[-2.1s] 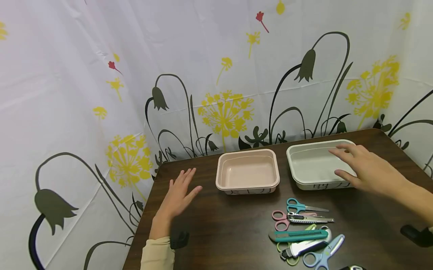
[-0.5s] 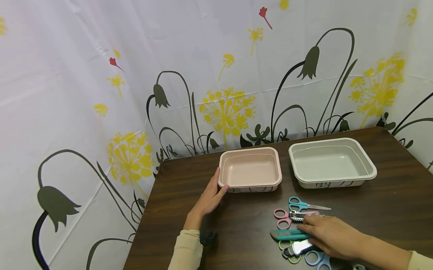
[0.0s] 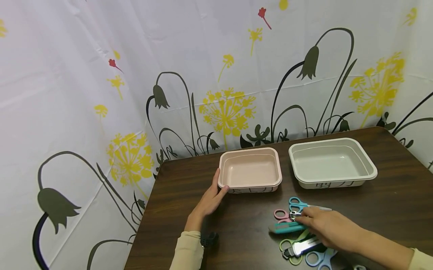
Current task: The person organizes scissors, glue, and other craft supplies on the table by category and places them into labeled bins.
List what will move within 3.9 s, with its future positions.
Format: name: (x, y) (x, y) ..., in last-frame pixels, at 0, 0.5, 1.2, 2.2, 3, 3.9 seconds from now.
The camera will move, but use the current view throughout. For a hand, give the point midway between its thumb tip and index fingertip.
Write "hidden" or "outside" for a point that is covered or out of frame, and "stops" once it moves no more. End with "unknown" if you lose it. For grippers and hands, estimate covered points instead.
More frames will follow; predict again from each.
teal utility knife: (292, 227) (281, 184) (267, 181) hidden (250, 182) (251, 183)
right hand: (290, 220) (279, 185) (269, 178) (254, 183) (252, 183) (291, 216)

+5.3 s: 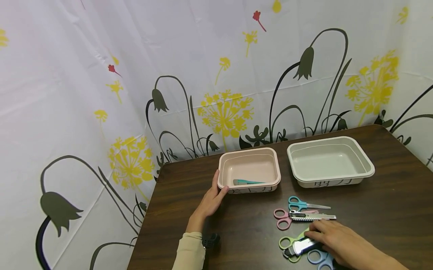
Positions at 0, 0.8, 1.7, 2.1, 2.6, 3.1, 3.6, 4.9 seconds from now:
white and black utility knife: (304, 245) (297, 232) (258, 184) (256, 181) (253, 182) hidden hidden (264, 182)
right hand: (301, 237) (293, 223) (261, 181) (254, 179) (248, 178) (249, 179) (249, 182) (325, 269)

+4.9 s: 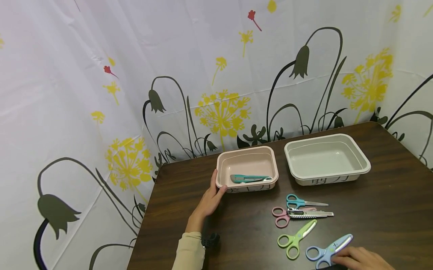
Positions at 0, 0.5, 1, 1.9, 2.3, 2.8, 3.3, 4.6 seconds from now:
orange and black utility knife: hidden hidden hidden hidden (322, 264) (310, 245) (295, 228) (256, 177)
right hand: (323, 266) (330, 268) (328, 268) (324, 269) (322, 264) (312, 244) (297, 225) (257, 176)

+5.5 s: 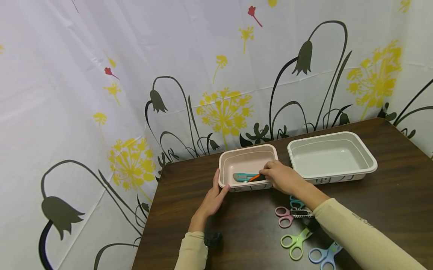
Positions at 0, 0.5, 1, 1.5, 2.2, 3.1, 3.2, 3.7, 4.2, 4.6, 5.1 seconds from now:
right hand: (254, 174) (253, 176) (252, 177) (250, 176) (250, 173) (249, 171) (249, 171) (260, 182) (296, 206) (306, 212) (308, 214)

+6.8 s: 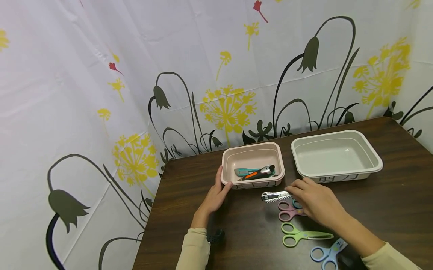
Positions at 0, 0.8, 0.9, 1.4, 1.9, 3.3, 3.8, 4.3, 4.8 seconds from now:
silver metal utility knife: (279, 196) (261, 177) (260, 177) (262, 177) (262, 177) (263, 176) (265, 174) stops
right hand: (281, 191) (264, 175) (263, 175) (261, 175) (258, 172) (256, 170) (259, 167) (285, 184) (310, 231)

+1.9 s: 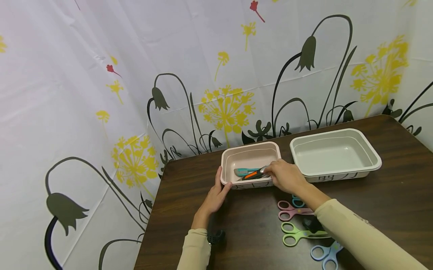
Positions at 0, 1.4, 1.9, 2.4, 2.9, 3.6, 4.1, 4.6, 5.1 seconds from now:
right hand: (258, 172) (255, 170) (258, 167) (284, 183) (310, 231) (323, 248) (324, 253) (323, 257) (325, 251)

